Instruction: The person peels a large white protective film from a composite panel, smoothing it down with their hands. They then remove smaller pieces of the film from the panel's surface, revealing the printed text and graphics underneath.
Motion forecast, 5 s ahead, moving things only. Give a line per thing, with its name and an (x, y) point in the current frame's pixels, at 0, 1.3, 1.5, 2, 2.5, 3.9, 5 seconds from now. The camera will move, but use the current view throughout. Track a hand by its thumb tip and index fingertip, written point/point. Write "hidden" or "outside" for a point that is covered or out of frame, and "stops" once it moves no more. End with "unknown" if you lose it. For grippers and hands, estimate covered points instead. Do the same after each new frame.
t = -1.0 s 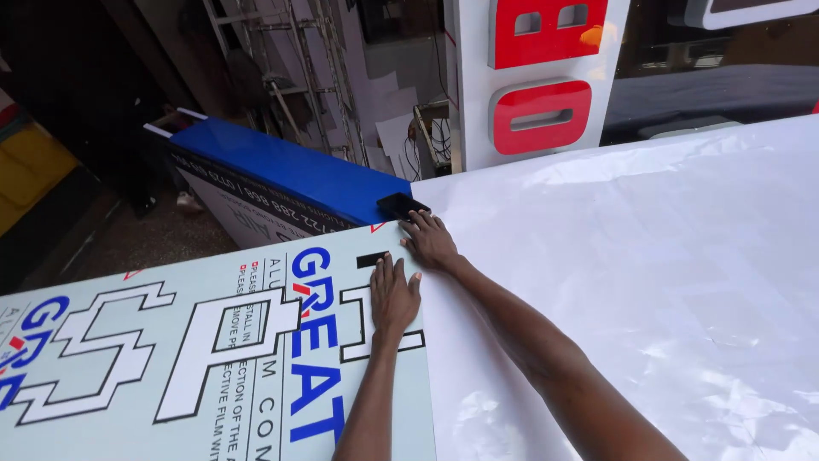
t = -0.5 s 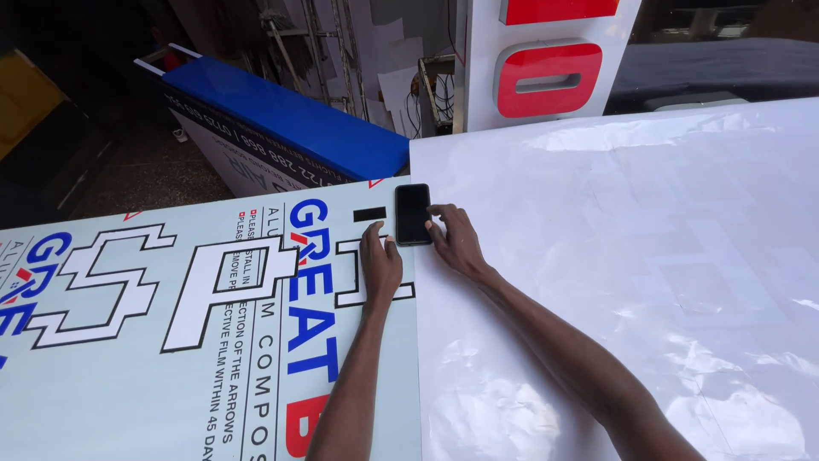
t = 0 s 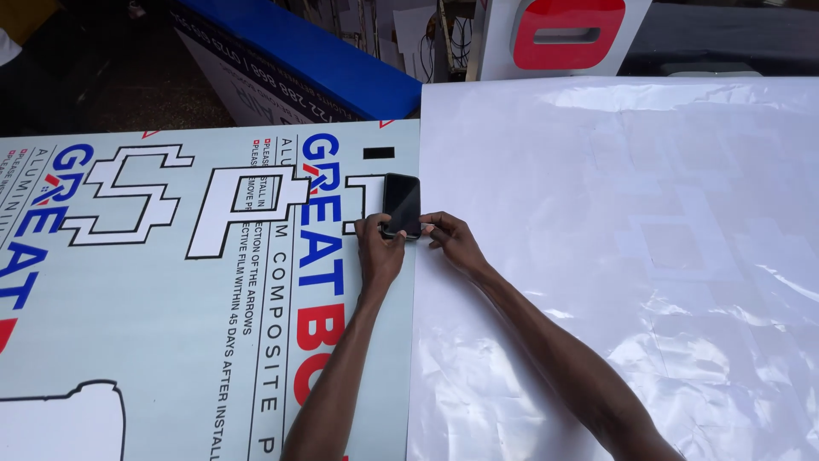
large white film sheet: (621, 269) (621, 269) (621, 269) (621, 269) outside outside outside
left hand: (401, 232)/(388, 218) outside outside outside outside outside outside
right hand: (424, 227)/(417, 219) outside outside outside outside outside outside

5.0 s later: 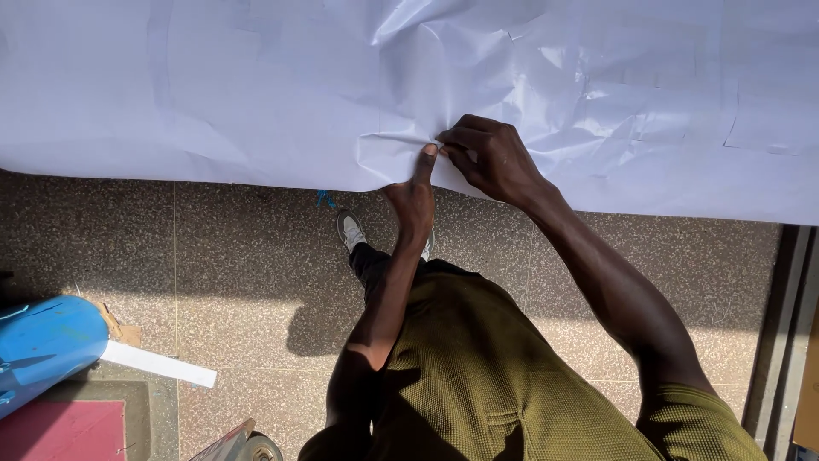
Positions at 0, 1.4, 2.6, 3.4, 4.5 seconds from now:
large white film sheet: (409, 96) (398, 104) (384, 104) (400, 71) (438, 69)
small white film strip: hidden hidden (438, 131) (526, 32) (426, 192)
left hand: (434, 150)/(412, 138) (430, 151)/(415, 141) (425, 151)/(403, 137) (419, 167)/(407, 199) (424, 196)/(421, 191)
right hand: (449, 148)/(440, 147) (440, 151)/(438, 148) (441, 128)/(442, 129) (529, 37)/(527, 44) (446, 183)/(435, 188)

